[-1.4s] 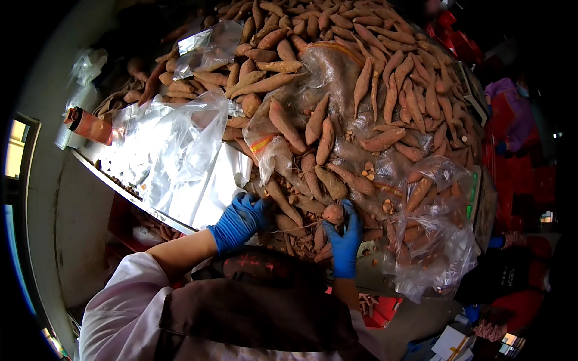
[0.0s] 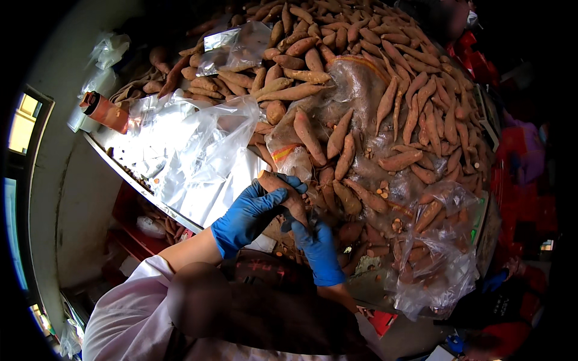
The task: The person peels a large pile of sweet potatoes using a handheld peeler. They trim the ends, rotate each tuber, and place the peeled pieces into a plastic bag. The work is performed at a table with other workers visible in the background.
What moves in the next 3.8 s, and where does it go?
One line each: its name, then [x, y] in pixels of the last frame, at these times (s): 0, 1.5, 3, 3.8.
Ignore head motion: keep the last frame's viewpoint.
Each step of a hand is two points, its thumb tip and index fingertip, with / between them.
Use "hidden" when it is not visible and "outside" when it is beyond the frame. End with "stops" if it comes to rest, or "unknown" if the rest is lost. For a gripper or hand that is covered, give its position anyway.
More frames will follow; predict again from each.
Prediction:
small metal peeling knife: [305, 219] [328, 216] [372, 227] [355, 233]
slender sweet potato: [284, 195] [305, 213] [284, 213] [297, 218]
short round sweet potato: hidden hidden [348, 231] [320, 226]
left hand: [281, 190]/[294, 185] [304, 230]/[306, 217] [272, 187]/[290, 186] [314, 242]/[314, 210]
right hand: [295, 222]/[292, 221] [333, 226]/[336, 212] [382, 223]/[380, 215] [326, 235]/[327, 213]

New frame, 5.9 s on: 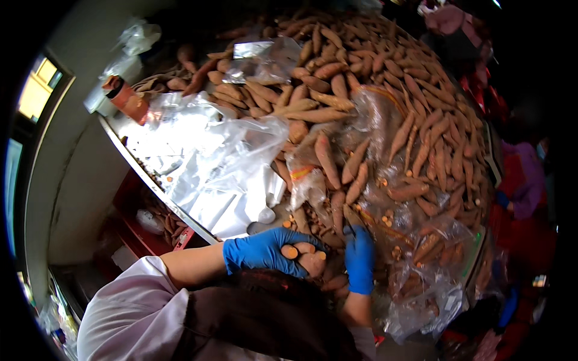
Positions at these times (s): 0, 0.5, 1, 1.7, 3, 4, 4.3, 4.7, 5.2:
small metal peeling knife: [350, 229] hidden hidden hidden [301, 245] [299, 256] [298, 259] [297, 255] [296, 251]
slender sweet potato: [296, 250] [208, 172] [227, 195] [237, 169] stops
short round sweet potato: [312, 264] [197, 139] [213, 196] hidden hidden hidden hidden hidden hidden
clear plastic bag: [244, 158] [244, 158] [241, 174] [251, 183] [243, 180] stops
left hand: [306, 272]/[320, 251] [178, 151]/[200, 126] [209, 168]/[227, 168] [223, 186]/[224, 183] [257, 219]/[271, 205] [258, 240]/[272, 224] [266, 253]/[280, 240] [278, 263]/[304, 250] [284, 122]/[288, 111]
right hand: [351, 236]/[350, 230] [272, 183]/[272, 171] [256, 191]/[257, 190] [286, 215]/[282, 211] [297, 246]/[295, 241] [292, 250]/[297, 245] [292, 256]/[291, 256] [298, 261]/[295, 264] [295, 254]/[290, 248]

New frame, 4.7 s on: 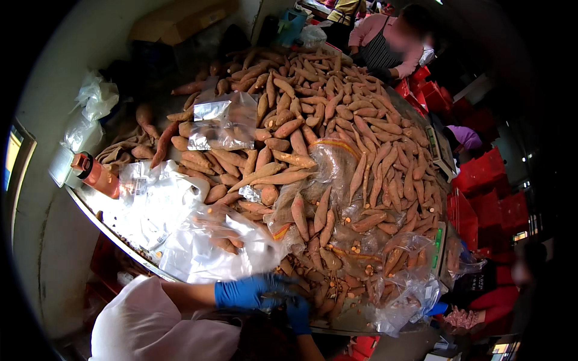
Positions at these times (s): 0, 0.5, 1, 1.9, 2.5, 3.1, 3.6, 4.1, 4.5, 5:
small metal peeling knife: [286, 293] [284, 290] [317, 298] [363, 347] [344, 320] hidden hidden [302, 285] [313, 292] [308, 297]
large plump sweet potato: [298, 143] [298, 143] [298, 143] [298, 143] [298, 143] [305, 146] [322, 209] [289, 290] [290, 298] [290, 286]
long tapered sweet potato: [282, 178] [282, 178] [282, 183] [273, 196] stops
left hand: [282, 309]/[299, 293] [248, 178]/[249, 165] [250, 188]/[257, 168] [301, 274]/[318, 265] [293, 163]/[299, 149] [307, 150]/[308, 138] [310, 229]/[319, 187] [287, 304]/[293, 283] [282, 311]/[292, 289] [289, 296]/[295, 277]
right hand: [287, 297]/[286, 299] [284, 292]/[278, 288] [313, 299]/[310, 290] [355, 342]/[353, 338] [336, 319]/[327, 318] [323, 321]/[316, 320] [322, 315]/[319, 310] [305, 293]/[307, 279] [305, 293]/[303, 282] [311, 299]/[308, 294]

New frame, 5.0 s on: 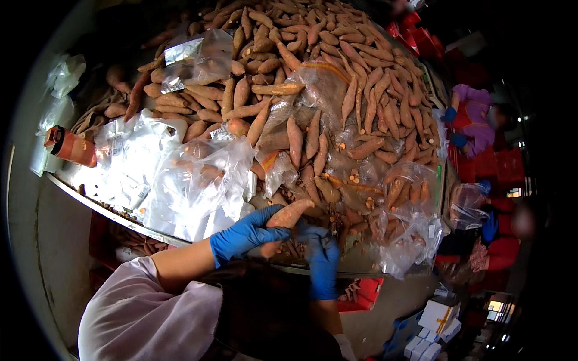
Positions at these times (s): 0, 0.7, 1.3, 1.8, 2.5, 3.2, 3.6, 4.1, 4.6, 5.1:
small metal peeling knife: [307, 235] [313, 231] [261, 187] hidden hidden [334, 231] [340, 245] [340, 250] [333, 240] hidden
slender sweet potato: hidden hidden hidden hidden hidden hidden [274, 242] [266, 231] [260, 234] [255, 207]
large plump sweet potato: [284, 221] [226, 219] [173, 191] [245, 238] [202, 249] [196, 178] [236, 239] [237, 201] [231, 203] [240, 209]
clear plastic bag: [206, 179] [206, 179] [208, 183] [209, 194] [232, 215] [257, 220] [273, 234] [270, 230] [246, 216] [247, 211]
left hand: [285, 233]/[290, 211] [229, 246]/[250, 218] [180, 198]/[184, 179] [248, 268]/[263, 236] [200, 277]/[218, 252] [203, 222]/[225, 176] [244, 253]/[247, 240] [221, 191]/[228, 190] [182, 154]/[193, 161] [209, 99]/[207, 88]
right hand: [310, 236]/[307, 231] [301, 230]/[291, 233] [249, 188]/[246, 187] [270, 218]/[256, 194] [264, 188]/[264, 185] [307, 241]/[306, 234] [306, 255]/[310, 249] [306, 255]/[305, 253] [302, 246]/[306, 244] [299, 264]/[296, 261]

